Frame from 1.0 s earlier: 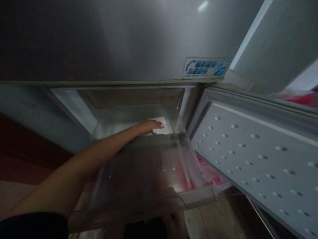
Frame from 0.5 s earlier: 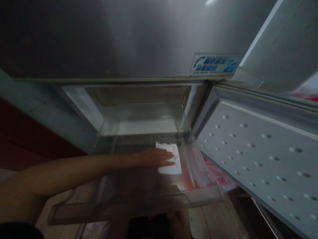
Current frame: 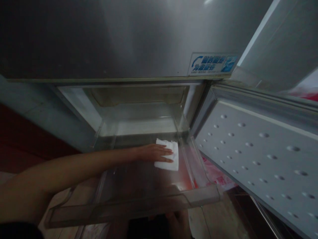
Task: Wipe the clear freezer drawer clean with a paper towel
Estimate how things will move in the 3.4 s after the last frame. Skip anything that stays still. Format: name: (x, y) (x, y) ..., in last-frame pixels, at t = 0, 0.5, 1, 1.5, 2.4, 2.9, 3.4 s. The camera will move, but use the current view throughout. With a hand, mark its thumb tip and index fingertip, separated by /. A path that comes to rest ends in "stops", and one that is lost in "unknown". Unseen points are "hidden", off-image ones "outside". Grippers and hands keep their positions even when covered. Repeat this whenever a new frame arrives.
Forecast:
white paper towel: (167, 155) (162, 124) (168, 159) (167, 150) (166, 144) (167, 166) (163, 126)
left hand: (163, 158)/(172, 162) (158, 127)/(167, 127) (164, 163)/(173, 166) (163, 154)/(171, 157) (162, 146)/(171, 147) (164, 171)/(173, 175) (158, 129)/(168, 130)

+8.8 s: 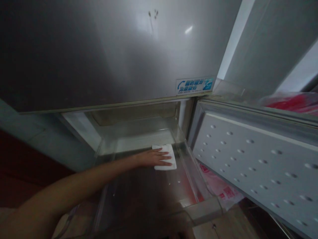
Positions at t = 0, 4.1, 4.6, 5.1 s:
white paper towel: (164, 157) (162, 151) (162, 143) (168, 184)
left hand: (160, 163)/(170, 166) (159, 154)/(168, 154) (157, 146)/(167, 145) (165, 192)/(175, 196)

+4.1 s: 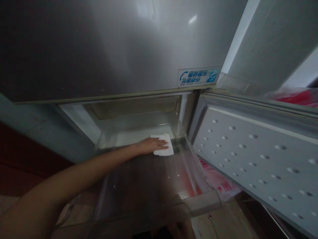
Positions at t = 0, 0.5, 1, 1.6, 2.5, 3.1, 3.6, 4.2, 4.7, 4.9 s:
white paper towel: (162, 145) (162, 138) (168, 177) (162, 132) (169, 181) (154, 182) (155, 151) (154, 138) (156, 181) (156, 169)
left hand: (159, 148)/(168, 149) (158, 141)/(168, 140) (164, 185)/(174, 188) (157, 136)/(167, 135) (166, 189)/(176, 191) (150, 191)/(162, 193) (149, 154)/(161, 156) (150, 141)/(161, 141) (153, 192)/(164, 196) (152, 175)/(162, 179)

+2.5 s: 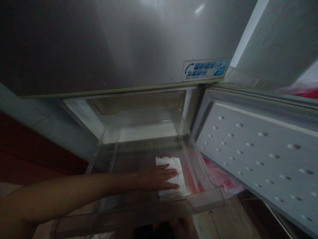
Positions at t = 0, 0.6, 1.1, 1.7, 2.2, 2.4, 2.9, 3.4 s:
white paper towel: (170, 177) (156, 178) (157, 147) (157, 134) (158, 176) (158, 165) (157, 133) (158, 152)
left hand: (168, 185)/(178, 187) (152, 186)/(164, 189) (152, 150)/(163, 152) (152, 137)/(163, 137) (155, 187)/(165, 192) (154, 171)/(164, 175) (153, 136)/(162, 136) (151, 154)/(157, 154)
right hand: (171, 215)/(157, 221) (168, 218)/(155, 224) (168, 216)/(155, 228) (167, 214)/(158, 225) (168, 213)/(157, 227) (169, 211)/(156, 229) (172, 213)/(167, 214) outside

